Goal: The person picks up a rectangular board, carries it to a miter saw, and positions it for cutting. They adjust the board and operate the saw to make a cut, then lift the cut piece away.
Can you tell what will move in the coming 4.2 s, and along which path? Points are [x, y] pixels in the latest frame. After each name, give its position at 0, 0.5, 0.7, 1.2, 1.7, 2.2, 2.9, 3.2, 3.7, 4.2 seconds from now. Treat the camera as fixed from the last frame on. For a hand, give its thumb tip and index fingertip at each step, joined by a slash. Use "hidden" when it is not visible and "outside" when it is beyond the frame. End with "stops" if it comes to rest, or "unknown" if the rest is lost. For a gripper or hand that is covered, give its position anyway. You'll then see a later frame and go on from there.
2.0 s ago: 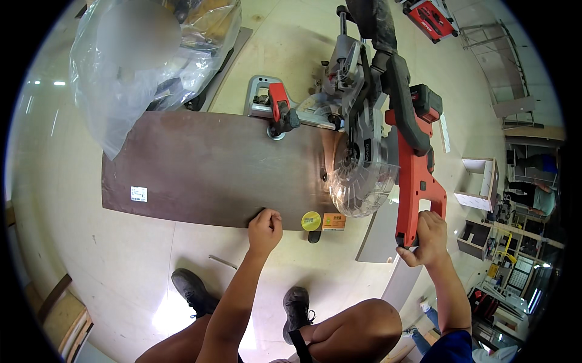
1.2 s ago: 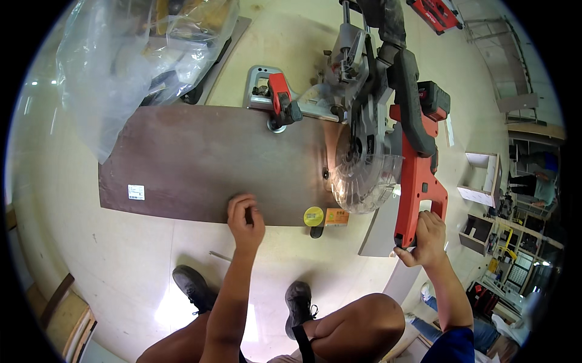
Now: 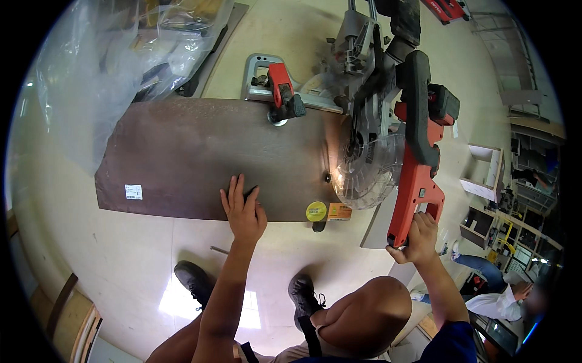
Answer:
red and gray miter saw head: [398, 142] [400, 137] [402, 133] [397, 184] [388, 194] [390, 191] [390, 188] [391, 183] [389, 185] [399, 188]
left hand: [254, 203]/[257, 190] [255, 205]/[258, 193] [255, 205]/[259, 192] [255, 203]/[258, 191] [233, 215]/[243, 207] [241, 215]/[241, 197] [243, 212]/[243, 195] stops
right hand: [388, 246]/[406, 221] [388, 239]/[409, 219] [390, 234]/[410, 214] [380, 283]/[402, 263] [372, 281]/[393, 268] [373, 278]/[393, 265] [378, 274]/[394, 260] [388, 261]/[396, 258] [376, 273]/[397, 260] [401, 277]/[420, 265]

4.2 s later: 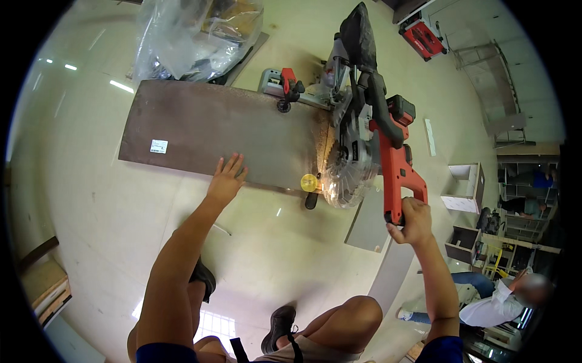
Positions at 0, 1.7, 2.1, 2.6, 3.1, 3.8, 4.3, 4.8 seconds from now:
red and gray miter saw head: [371, 142] [388, 90] [375, 86] [372, 96] [380, 95] [388, 77] [394, 74] [391, 73]
left hand: [244, 183]/[246, 168] [234, 181]/[236, 167] [223, 177]/[225, 163] [224, 178]/[228, 163] [257, 137]/[254, 122] [281, 77]/[269, 73] [291, 80]/[278, 75] [292, 73]/[279, 71]
right hand: [388, 226]/[403, 212] [446, 102]/[445, 92] [444, 113]/[442, 104] [443, 132]/[443, 117] [436, 132]/[437, 123] [450, 90]/[452, 84] [455, 83]/[453, 79] [451, 82]/[449, 78]

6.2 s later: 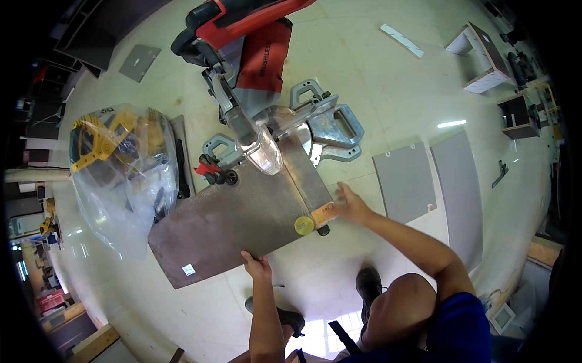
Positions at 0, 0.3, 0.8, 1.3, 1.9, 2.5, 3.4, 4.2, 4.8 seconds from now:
dark brown rectangular board: [244, 214] [253, 234] [278, 262] [269, 276] [243, 238] [251, 227] [245, 231] [240, 215] [246, 210]
left hand: [242, 251]/[251, 246] [252, 273]/[258, 267] [284, 304]/[288, 298] [247, 313]/[254, 313] [168, 299]/[170, 298] [191, 278]/[190, 289] [230, 275]/[237, 268] [218, 260]/[223, 253] [216, 258]/[221, 251]
right hand: [332, 205]/[335, 188] [335, 227]/[341, 220] [357, 238]/[360, 234] [354, 226]/[336, 213] [301, 190]/[308, 184] [318, 177]/[319, 182] [310, 171]/[317, 163] [305, 155]/[308, 144] [309, 172]/[313, 166]

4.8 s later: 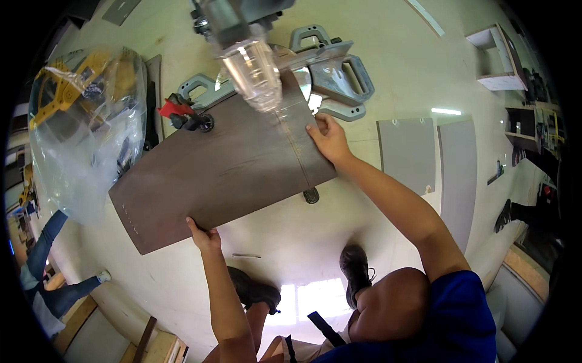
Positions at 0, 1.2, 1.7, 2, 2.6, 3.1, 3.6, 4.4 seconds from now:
dark brown rectangular board: [226, 163] [227, 160] [226, 167] [228, 166] [226, 167] [216, 170] stops
left hand: [188, 218]/[193, 210] [185, 218]/[191, 210] [187, 218]/[193, 211] [187, 217]/[193, 210] [186, 217]/[193, 209] [190, 219]/[204, 215] [204, 224]/[208, 231] [166, 91]/[166, 98]
right hand: [309, 126]/[313, 120] [307, 130]/[312, 135] [311, 129]/[313, 134] [311, 128]/[316, 135] [311, 129]/[312, 133] stops

